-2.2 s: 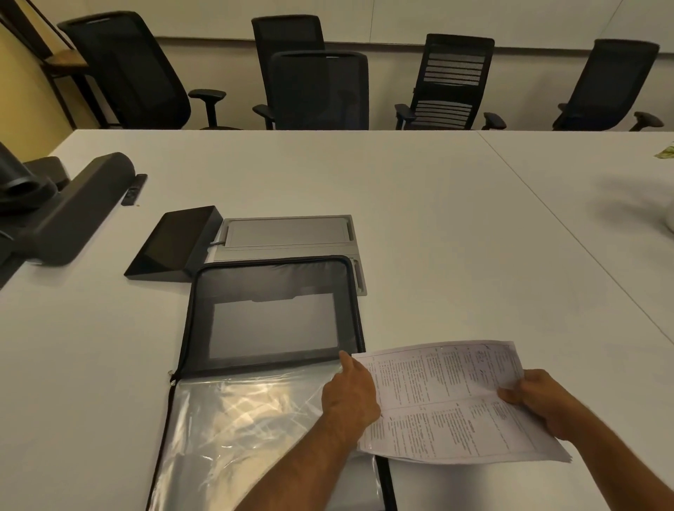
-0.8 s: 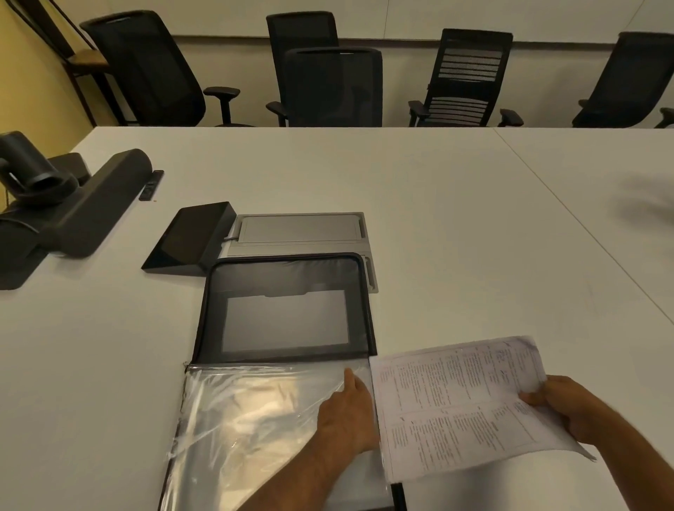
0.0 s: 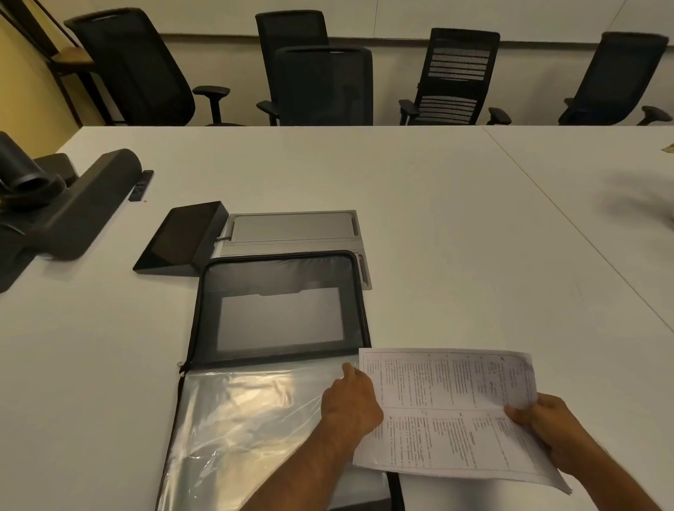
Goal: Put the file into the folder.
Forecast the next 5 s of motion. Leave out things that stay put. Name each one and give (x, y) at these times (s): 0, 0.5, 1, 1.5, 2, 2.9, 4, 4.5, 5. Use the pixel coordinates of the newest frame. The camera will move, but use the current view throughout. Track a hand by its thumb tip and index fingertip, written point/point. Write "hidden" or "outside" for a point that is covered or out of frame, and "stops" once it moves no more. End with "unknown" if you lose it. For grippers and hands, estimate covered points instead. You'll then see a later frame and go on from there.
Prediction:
printed paper sheet: (451, 413) (446, 414) (432, 409) (412, 413) (361, 418) (292, 427) (277, 424) (285, 433) (332, 429)
navy zip folder: (279, 374) (279, 373) (281, 371) (281, 371) (280, 371) (278, 373) (284, 374) (287, 380) (306, 390)
left hand: (380, 404)/(360, 367) (369, 395)/(350, 345) (386, 432)/(351, 357) (388, 456)/(361, 384) (395, 464)/(369, 388) (385, 459)/(363, 393) (191, 394)/(188, 413) (208, 429)/(185, 434) (269, 471)/(246, 494)
right hand: (510, 413)/(505, 406) (502, 410)/(495, 405) (482, 403)/(474, 393) (461, 412)/(454, 400) (412, 416)/(407, 395) (376, 413)/(370, 410) (350, 416)/(349, 421) (371, 427)/(379, 413) (384, 443)/(420, 414)

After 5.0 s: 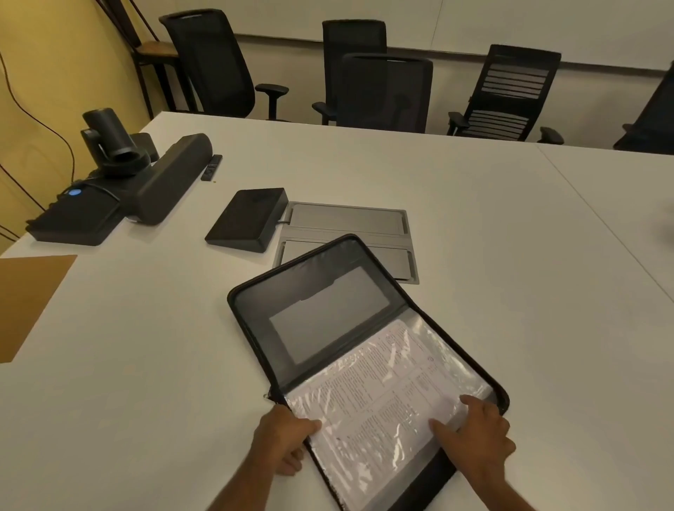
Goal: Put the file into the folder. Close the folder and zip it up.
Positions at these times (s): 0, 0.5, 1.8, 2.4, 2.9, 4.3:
printed paper sheet: (374, 406) (391, 401) (390, 396) (390, 397) (390, 397) hidden
navy zip folder: (358, 363) (358, 363) (334, 390) (350, 388) (397, 396) (409, 395)
left hand: (322, 427)/(300, 444) (339, 415)/(317, 456) (225, 369)/(200, 366) (271, 318)/(262, 325) (407, 321)/(387, 307) (326, 451)/(338, 435)
right hand: (429, 421)/(463, 401) (415, 472)/(461, 415) (458, 443)/(479, 383) (468, 431)/(474, 418) (430, 336)/(414, 340) (400, 461)/(410, 463)

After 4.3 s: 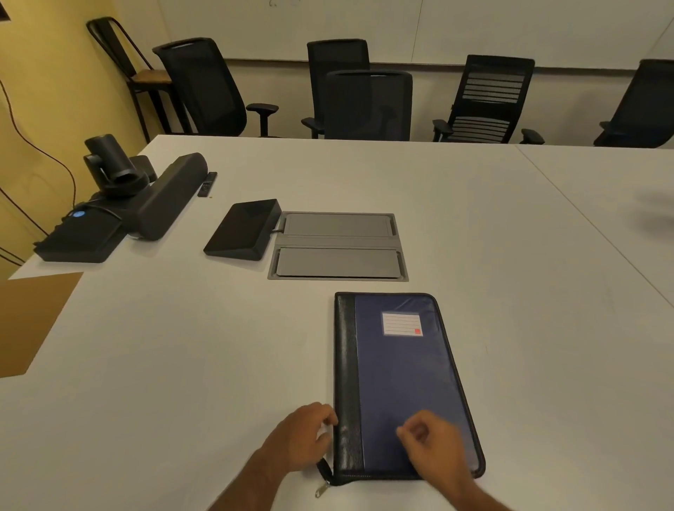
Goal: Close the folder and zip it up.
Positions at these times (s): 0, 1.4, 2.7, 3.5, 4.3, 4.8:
left hand: (325, 438)/(336, 424) (334, 494)/(329, 484) (324, 484)/(321, 483) (372, 440)/(352, 410) (413, 457)/(399, 377) (410, 434)/(396, 377)
right hand: (395, 443)/(403, 444) (334, 494)/outside (452, 485)/(465, 507) (483, 469)/(489, 474) (474, 410)/(484, 419) (458, 364)/(465, 370)

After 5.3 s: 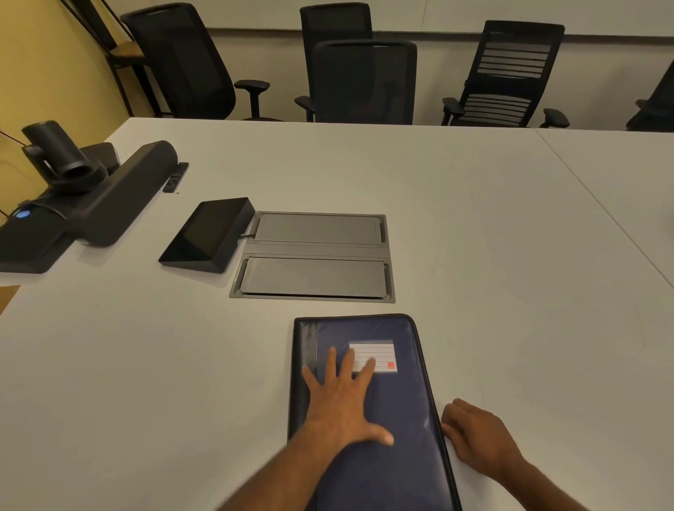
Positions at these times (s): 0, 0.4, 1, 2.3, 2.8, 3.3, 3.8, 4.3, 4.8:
navy zip folder: (366, 416) (364, 410) (363, 407) (361, 412) (363, 409) (363, 406) (362, 403) (362, 407) (363, 423)
left hand: (391, 442)/(369, 357) (392, 377)/(373, 307) (377, 379)/(367, 313) (376, 380)/(374, 318) (375, 379)/(374, 320) (375, 378)/(375, 319) (381, 374)/(370, 318) (383, 316)/(374, 311) (374, 313)/(374, 307)
right hand: (445, 425)/(450, 431) (447, 430)/(454, 434) (440, 399)/(445, 406) (443, 425)/(445, 429) (432, 360)/(435, 367) (423, 322)/(416, 320) (383, 315)/(371, 307) (379, 310)/(372, 309) (386, 320)/(387, 316)

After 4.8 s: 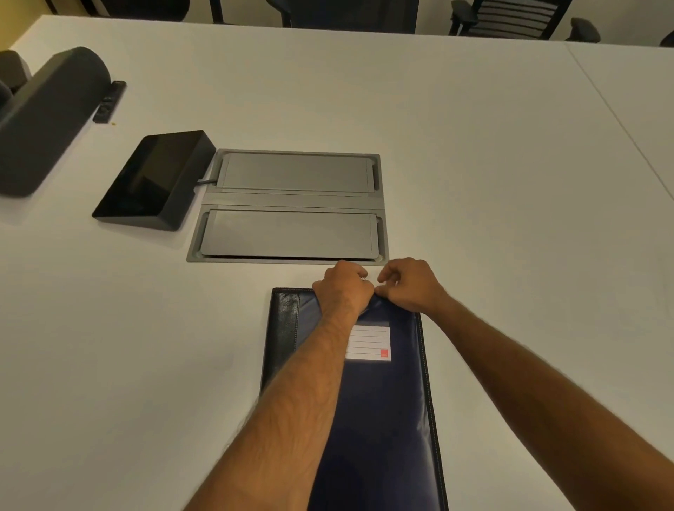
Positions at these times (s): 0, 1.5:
left hand: (364, 280)/(364, 271) (276, 283)/(283, 283)
right hand: (379, 288)/(379, 282) (383, 289)/(391, 291)

